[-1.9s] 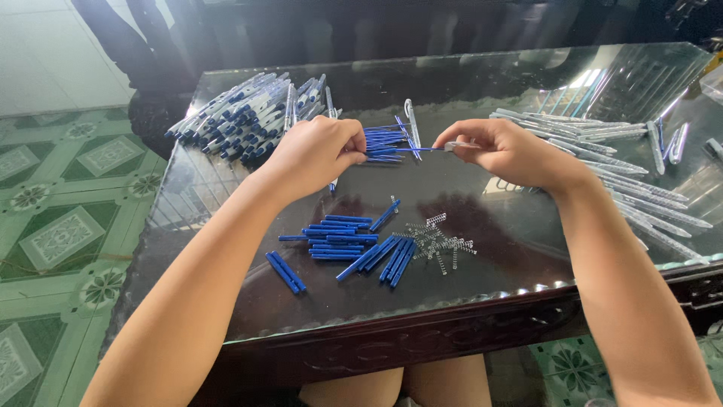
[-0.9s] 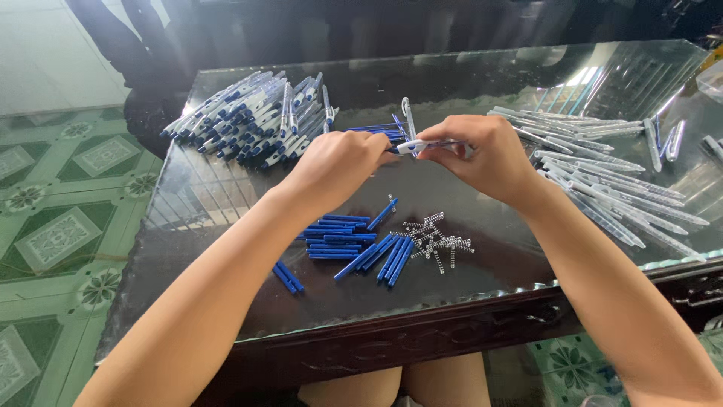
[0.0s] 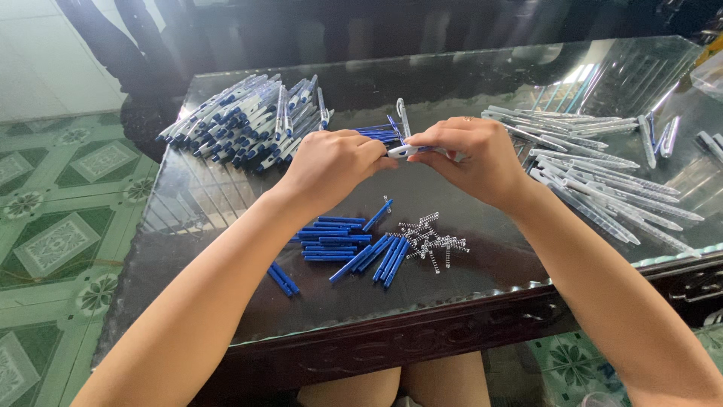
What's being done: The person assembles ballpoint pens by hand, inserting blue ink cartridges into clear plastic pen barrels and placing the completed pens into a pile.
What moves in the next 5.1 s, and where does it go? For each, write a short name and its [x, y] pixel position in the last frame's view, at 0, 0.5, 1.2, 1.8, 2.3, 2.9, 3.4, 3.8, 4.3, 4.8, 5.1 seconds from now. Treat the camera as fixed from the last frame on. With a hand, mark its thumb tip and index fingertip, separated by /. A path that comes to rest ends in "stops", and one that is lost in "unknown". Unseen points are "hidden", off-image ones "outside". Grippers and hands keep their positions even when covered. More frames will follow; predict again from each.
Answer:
clear pen barrel: [427, 149] [337, 65] hidden hidden hidden hidden hidden hidden hidden hidden hidden
clear pen barrel: hidden hidden hidden [498, 111] [472, 114] [435, 153] [430, 156] [428, 154] [428, 154] [450, 132] [438, 134]
small metal spring: hidden hidden hidden hidden [391, 206] [390, 159] [392, 159] hidden hidden hidden hidden
left hand: [386, 159]/[374, 159] [298, 84]/[274, 106] [270, 125]/[229, 140] [410, 205]/[404, 198] [381, 209]/[385, 201] [381, 162]/[382, 160] [384, 158]/[389, 155] [381, 154]/[389, 150] [382, 158]/[390, 155] [362, 164]/[355, 155] [357, 154]/[348, 158]
right hand: [412, 151]/[406, 144] [453, 121]/[461, 72] [517, 139]/[521, 117] [494, 118]/[494, 111] [477, 119]/[473, 115] [433, 162]/[425, 153] [428, 167]/[422, 156] [427, 161]/[421, 154] [431, 160]/[421, 159] [444, 111]/[431, 134] [433, 123]/[435, 148]

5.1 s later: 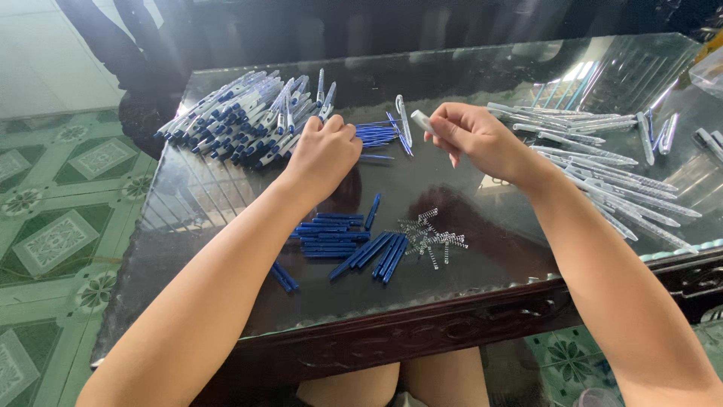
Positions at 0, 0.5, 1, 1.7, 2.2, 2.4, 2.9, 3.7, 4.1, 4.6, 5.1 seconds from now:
clear pen barrel: [436, 129] [436, 141] [434, 141] [430, 159] [429, 160] [439, 148] [449, 153] [455, 154] [451, 152] stops
thin blue ink cartridge: hidden hidden [377, 142] [395, 153] [390, 152] [393, 142] [398, 154] [410, 159] [413, 156] hidden hidden
blue pen plunger: [373, 211] [373, 211] [373, 211] [373, 211] [373, 211] [373, 211] [377, 193] [386, 163] [386, 159] [395, 157] [394, 153]
left hand: [356, 150]/[346, 154] [349, 142]/[347, 151] [343, 146]/[351, 151] [385, 146]/[379, 156] [391, 156]/[377, 142] [388, 188]/[359, 177] [373, 195]/[366, 193] [379, 161]/[377, 163] [384, 163]/[388, 158] [378, 166]/[385, 160] [381, 160]/[379, 152]
right hand: [431, 118]/[433, 143] [433, 140]/[433, 147] [429, 142]/[430, 147] [414, 169]/[399, 159] [417, 165]/[392, 155] [430, 154]/[409, 146] [436, 160]/[419, 156] [443, 162]/[420, 158] [433, 166]/[413, 157] [427, 166]/[410, 155] [425, 163]/[414, 149]

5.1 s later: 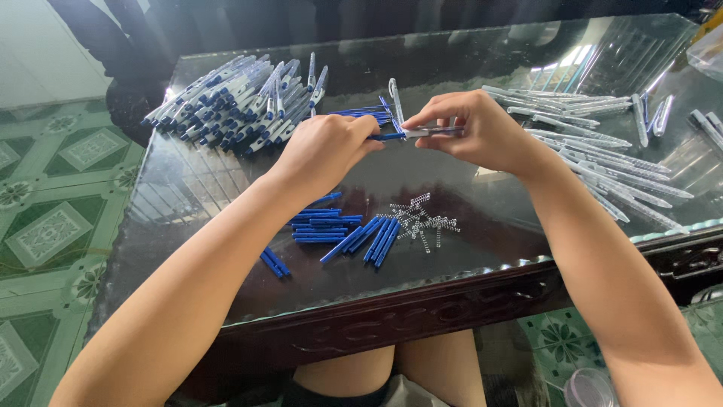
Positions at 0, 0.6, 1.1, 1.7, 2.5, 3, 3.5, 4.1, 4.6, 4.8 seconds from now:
clear pen barrel: [441, 132] [429, 130] [428, 125] [424, 128] hidden hidden hidden hidden hidden hidden
clear pen barrel: hidden hidden hidden hidden hidden [516, 120] [463, 105] [445, 146] [434, 162] [433, 160]
left hand: [372, 145]/[370, 137] [382, 141]/[371, 143] [377, 137]/[368, 144] [379, 135]/[366, 142] [235, 92]/[225, 88] [361, 159]/[365, 150] [413, 208]/[409, 200] [407, 198]/[407, 183] [398, 174]/[395, 173] [397, 169]/[397, 172]
right hand: [416, 148]/[405, 133] [407, 138]/[404, 126] [407, 132]/[401, 121] [406, 134]/[397, 123] [513, 124]/[513, 106] [502, 126]/[504, 116] [442, 109]/[440, 100] [429, 157]/[424, 150] [421, 171]/[421, 170] [421, 168]/[419, 166]

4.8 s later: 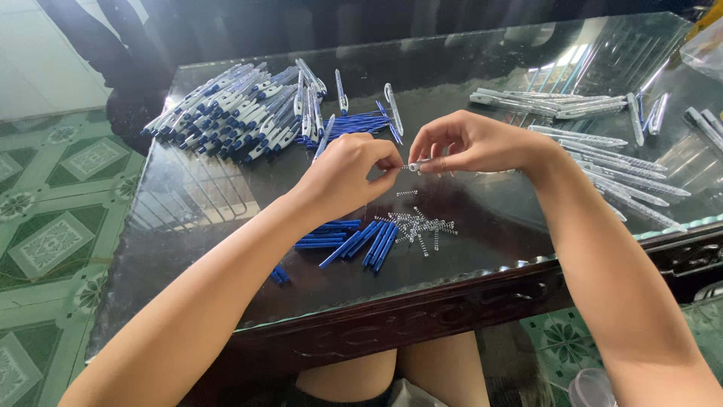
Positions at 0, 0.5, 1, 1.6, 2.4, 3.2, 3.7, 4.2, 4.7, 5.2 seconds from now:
clear pen barrel: [429, 163] [423, 168] [426, 145] [425, 150] [425, 155] [421, 152] [417, 159] stops
thin blue ink cartridge: hidden hidden hidden [365, 158] [378, 154] [389, 149] [380, 161] [380, 164] stops
blue pen plunger: hidden hidden hidden hidden hidden hidden hidden [339, 194] [340, 173] [343, 170]
left hand: [394, 172]/[394, 176] [392, 158]/[391, 158] [357, 157]/[357, 149] [363, 162]/[360, 155] [374, 159]/[367, 151] [377, 144]/[372, 147] [401, 175]/[382, 143] [343, 196]/[334, 189] [333, 176]/[335, 173] [336, 173]/[337, 170]
right hand: [418, 172]/[415, 169] [408, 165]/[399, 171] [420, 133]/[397, 133] [413, 154]/[404, 151] [409, 162]/[403, 161] [409, 152]/[399, 154] [397, 162]/[383, 162] [409, 159]/[401, 164] stops

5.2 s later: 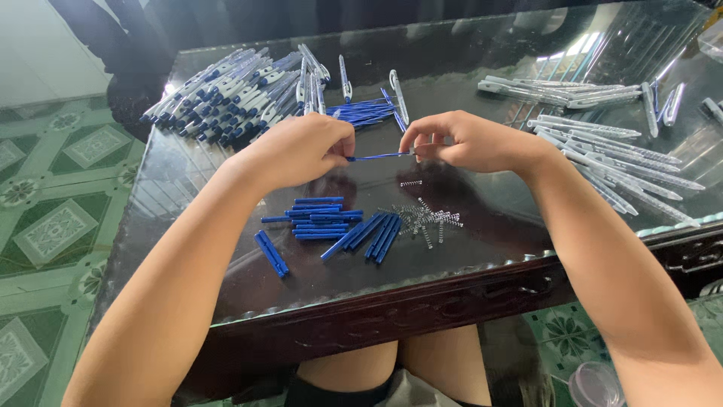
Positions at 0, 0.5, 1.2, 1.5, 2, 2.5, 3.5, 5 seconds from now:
clear pen barrel: [428, 149] [430, 142] [419, 125] [425, 118] [417, 126] [413, 127] hidden hidden
blue pen plunger: [347, 159] [349, 150] [370, 131] [378, 122] [375, 130] hidden hidden hidden
left hand: [340, 162]/[341, 159] [341, 154]/[344, 151] [381, 147]/[372, 136] [362, 129]/[370, 122] [370, 131]/[365, 129] [371, 132]/[359, 135] [280, 103]/[245, 111] [389, 141]/[396, 139]
right hand: [413, 151]/[403, 156] [419, 144]/[404, 148] [398, 137]/[394, 121] [409, 127]/[405, 117] [404, 133]/[398, 120] [396, 138]/[390, 123] [508, 102]/[516, 75] [437, 125]/[429, 137]

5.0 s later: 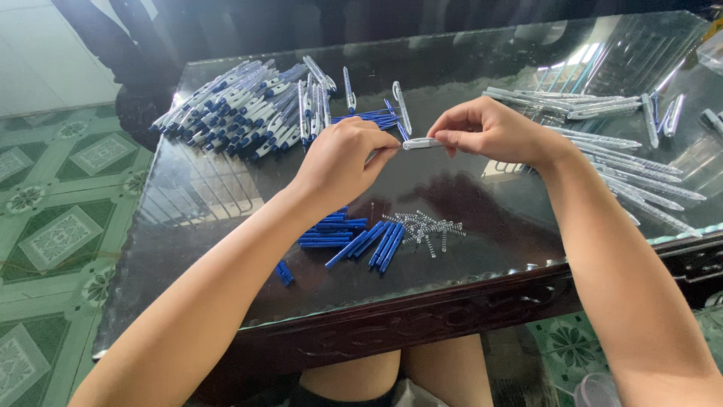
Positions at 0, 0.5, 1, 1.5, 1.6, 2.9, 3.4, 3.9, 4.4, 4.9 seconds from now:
clear pen barrel: [435, 142] [426, 150] [449, 124] [454, 118] [450, 120] [433, 149] [428, 155] [427, 154] [426, 146] [426, 128]
thin blue ink cartridge: hidden hidden hidden [369, 121] [381, 119] [398, 155] [391, 161] [392, 160] hidden hidden
blue pen plunger: hidden hidden hidden hidden hidden [330, 198] [356, 164] [362, 163] [375, 147] [375, 131]
left hand: [389, 151]/[397, 149] [392, 155]/[396, 149] [346, 142]/[341, 138] [343, 123]/[337, 134] [350, 126]/[343, 134] [332, 204]/[331, 197] [353, 172]/[354, 169] [352, 169]/[354, 169] [383, 151]/[389, 149] [353, 134]/[355, 134]
right hand: [436, 135]/[429, 147] [427, 149]/[421, 158] [439, 96]/[428, 125] [451, 110]/[439, 122] [448, 114]/[438, 124] [423, 158]/[400, 155] [409, 159]/[387, 158] [410, 159]/[387, 157] [405, 158]/[396, 136] [412, 136]/[403, 122]

